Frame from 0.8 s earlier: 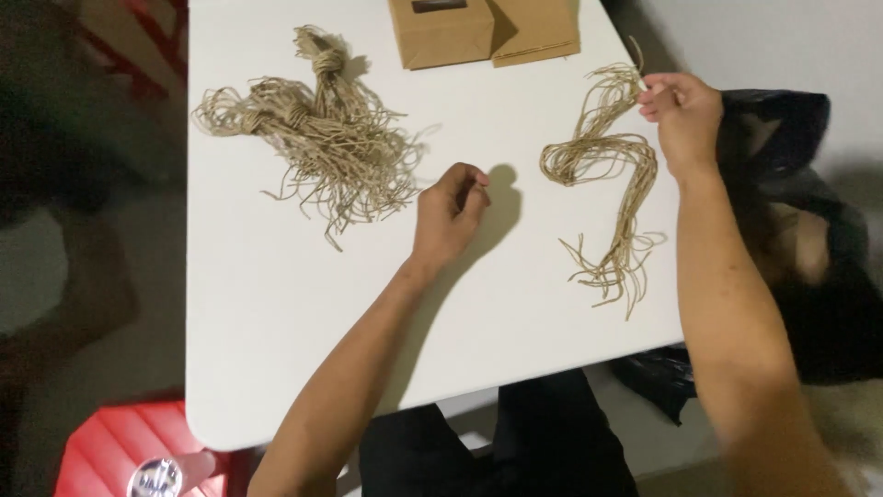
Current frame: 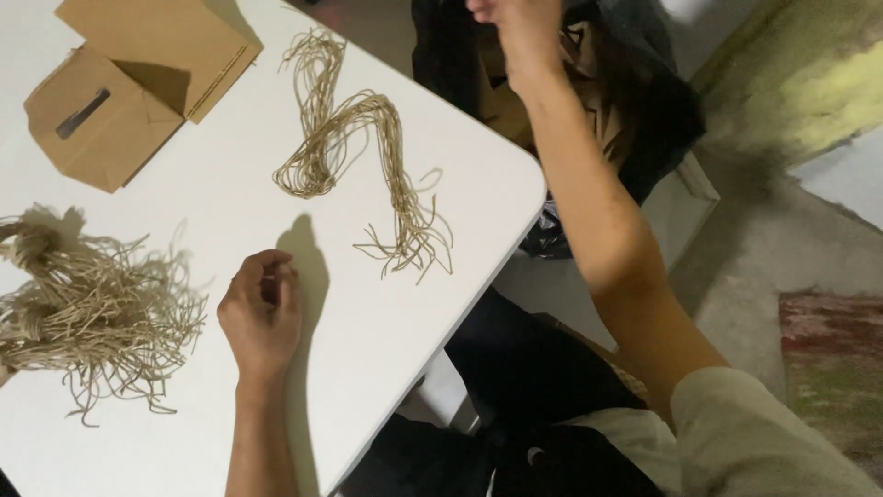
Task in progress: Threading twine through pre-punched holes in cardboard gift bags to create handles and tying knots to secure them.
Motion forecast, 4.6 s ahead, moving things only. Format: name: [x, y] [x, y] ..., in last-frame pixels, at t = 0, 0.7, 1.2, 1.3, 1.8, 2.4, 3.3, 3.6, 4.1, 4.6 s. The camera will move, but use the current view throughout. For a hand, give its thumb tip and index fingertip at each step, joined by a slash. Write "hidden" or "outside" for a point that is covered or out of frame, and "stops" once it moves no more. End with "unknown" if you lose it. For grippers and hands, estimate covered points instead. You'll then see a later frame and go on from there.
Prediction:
brown cardboard gift bag with window: hidden [513, 91] [513, 91] [515, 91] [623, 77] [426, 246] [283, 352] [309, 338] stops
left hand: [276, 269]/[284, 259] [278, 274]/[289, 259] [278, 269]/[287, 256] [276, 272]/[288, 258] [284, 267]/[287, 257] [64, 332]/[84, 232] [170, 313]/[157, 348] [192, 298]/[185, 307] [181, 296]/[165, 288] [245, 187]/[222, 169]
right hand: outside [585, 143]/[584, 128] [503, 109]/[504, 121] [506, 111]/[507, 123] [592, 175]/[612, 146] [457, 275]/[403, 305] [407, 424]/[413, 481] [446, 326]/[431, 335] [226, 141]/[231, 134] [279, 153]/[277, 148]

